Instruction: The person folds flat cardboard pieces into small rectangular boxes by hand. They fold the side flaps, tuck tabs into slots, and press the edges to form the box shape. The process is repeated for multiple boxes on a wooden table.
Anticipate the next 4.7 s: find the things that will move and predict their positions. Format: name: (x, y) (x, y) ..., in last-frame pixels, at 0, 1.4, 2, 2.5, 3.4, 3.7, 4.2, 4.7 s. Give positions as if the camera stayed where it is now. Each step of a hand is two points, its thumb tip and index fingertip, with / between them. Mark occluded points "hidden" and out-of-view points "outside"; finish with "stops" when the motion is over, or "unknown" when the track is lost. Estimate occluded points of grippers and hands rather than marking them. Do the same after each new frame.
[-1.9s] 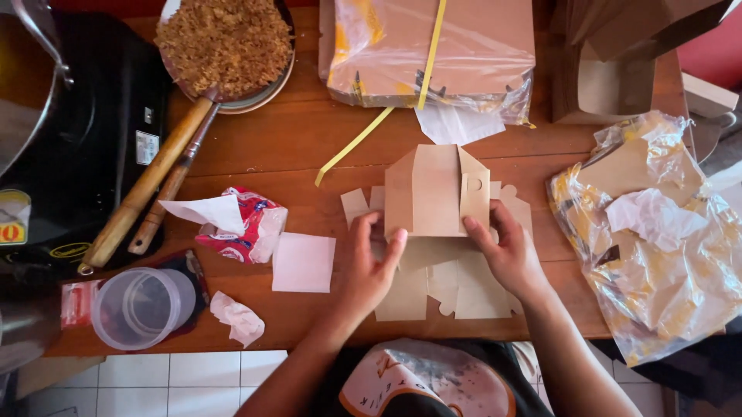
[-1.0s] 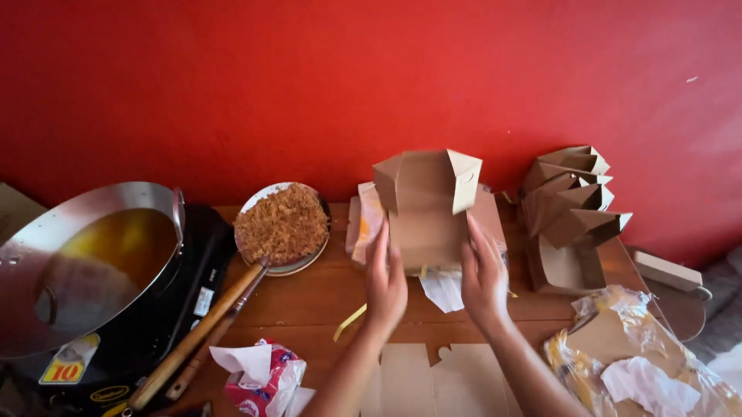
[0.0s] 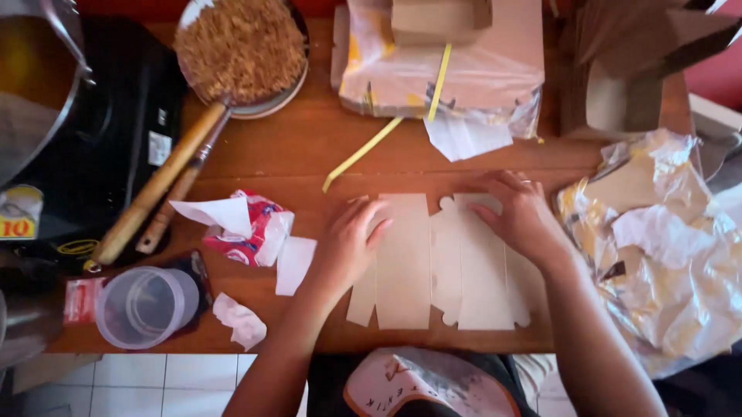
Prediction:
flat die-cut cardboard box blank: (444, 262) (428, 224) (425, 216) (421, 215) (413, 222) (406, 216) (421, 213) (414, 206)
left hand: (390, 217)/(388, 203) (396, 299)/(395, 271) (386, 273)/(391, 261) (395, 286)/(402, 267) (420, 287)/(413, 271) (403, 264)/(403, 249) (410, 262)/(404, 246) (410, 256)/(382, 216)
right hand: (472, 203)/(470, 183) (416, 298)/(417, 268) (419, 272)/(416, 263) (409, 273)/(416, 231) (420, 260)/(417, 225) (409, 208)/(412, 168) (403, 203)/(412, 171) (400, 196)/(399, 196)

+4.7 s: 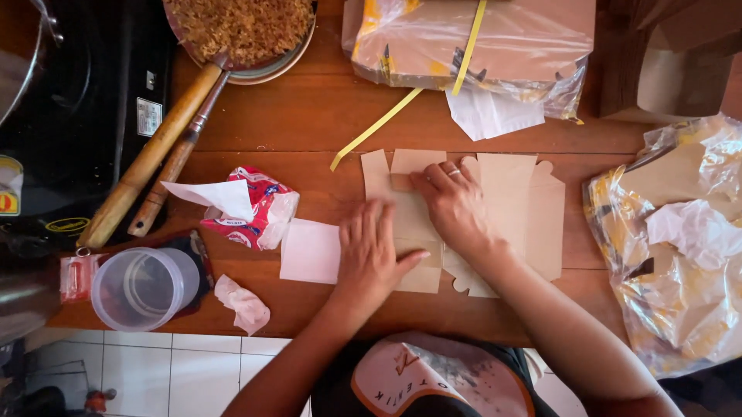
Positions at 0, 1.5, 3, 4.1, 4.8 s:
left hand: (426, 251)/(399, 206) (391, 203)/(377, 149) (382, 224)/(381, 207) (371, 262)/(367, 251) (366, 254)/(342, 243)
right hand: (419, 184)/(418, 184) (423, 205)/(429, 189) (408, 220)/(403, 184) (408, 221)/(404, 186) (403, 228)/(402, 187)

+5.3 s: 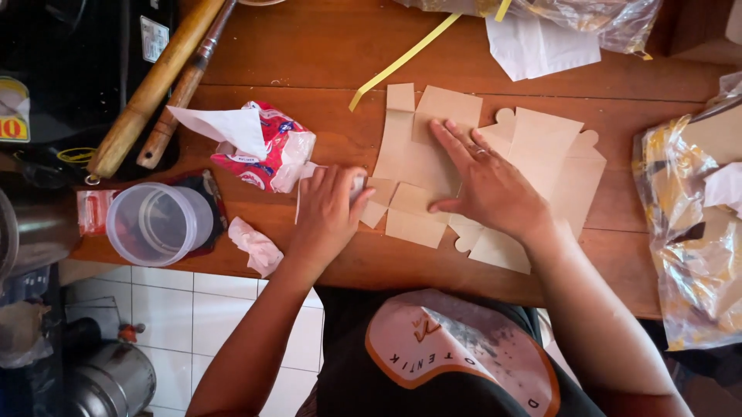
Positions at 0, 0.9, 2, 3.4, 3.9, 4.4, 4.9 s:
left hand: (374, 192)/(362, 177) (448, 181)/(472, 146) (479, 247)/(489, 221) (473, 221)/(474, 194) (463, 222)/(464, 176) (474, 223)/(499, 175) (485, 225)/(506, 155)
right hand: (435, 214)/(437, 123) (502, 149)/(516, 123) (494, 169)/(503, 134) (506, 166)/(511, 136) (481, 227)/(497, 188) (526, 181)/(546, 143) (535, 170)/(567, 113)

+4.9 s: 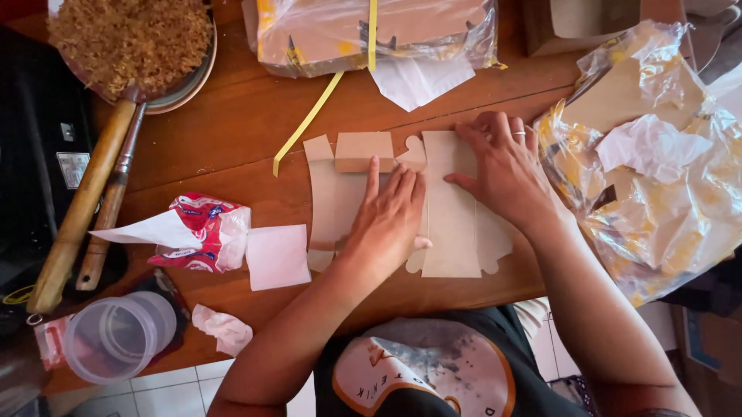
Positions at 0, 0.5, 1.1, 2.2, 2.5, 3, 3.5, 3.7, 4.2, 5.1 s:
left hand: (426, 245)/(421, 178) (425, 242)/(421, 172) (473, 236)/(453, 175) (478, 225)/(464, 176) (478, 226)/(464, 175) (471, 228)/(461, 178) (437, 278)/(442, 239) (443, 283)/(441, 241) (436, 270)/(443, 249) (448, 266)/(451, 247)
right hand: (451, 183)/(461, 128) (457, 180)/(451, 173) (482, 193)/(492, 150) (490, 168)/(491, 172) (484, 184)/(482, 168) (501, 201)/(506, 165) (458, 285)/(460, 237) (471, 261)/(466, 237) (474, 265)/(468, 250) (476, 243)/(492, 185)

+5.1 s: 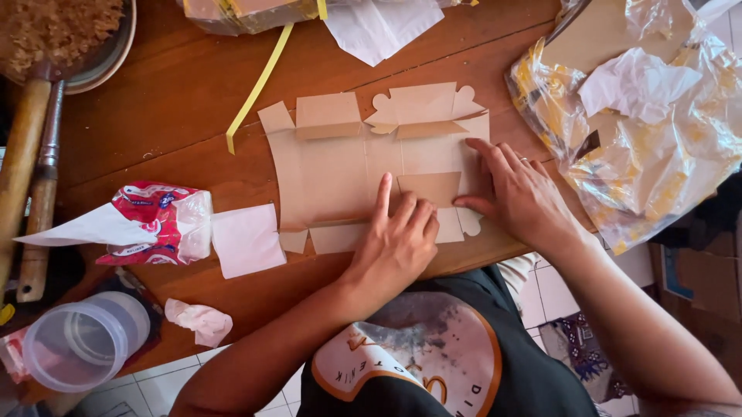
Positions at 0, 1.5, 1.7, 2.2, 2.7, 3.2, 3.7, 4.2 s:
flat die-cut cardboard box blank: (380, 177) (380, 180) (380, 178) (371, 190) (383, 206) (416, 96) (385, 123) (388, 130)
left hand: (429, 235)/(430, 215) (468, 242)/(464, 204) (465, 240)/(463, 202) (423, 205)/(440, 185) (444, 233)/(447, 233) (397, 215)/(425, 191) (375, 219)/(390, 199) (368, 230)/(372, 211)
right hand: (456, 207)/(471, 143) (472, 201)/(479, 174) (485, 201)/(500, 170) (473, 160)/(498, 95) (415, 142)/(415, 134) (521, 127)/(516, 129) (445, 179)/(473, 137) (444, 215)/(434, 208)

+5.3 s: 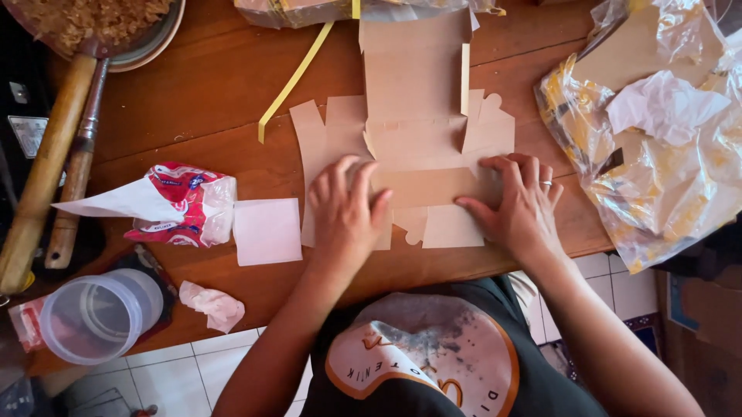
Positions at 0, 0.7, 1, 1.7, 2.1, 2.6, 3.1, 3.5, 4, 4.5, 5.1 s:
flat die-cut cardboard box blank: (417, 122) (420, 164) (421, 164) (427, 137) (426, 127) (425, 126) (428, 175) (440, 180) (441, 165) (443, 132) (439, 117)
left hand: (388, 193)/(377, 165) (334, 202)/(383, 186) (349, 207)/(374, 197) (382, 181)/(345, 156) (407, 168)/(343, 134) (395, 182)/(326, 122) (357, 191)/(380, 163) (372, 204)/(401, 198) (377, 203)/(397, 176) (401, 178)/(364, 156) (421, 180)/(424, 145)
right hand: (459, 205)/(486, 162) (486, 253)/(479, 248) (506, 232)/(457, 190) (463, 179)/(497, 191) (448, 177)/(512, 126) (472, 182)/(510, 141) (493, 214)/(495, 215) (511, 218)/(475, 178) (514, 181)/(483, 169) (478, 179)/(502, 174) (477, 165)/(514, 136)

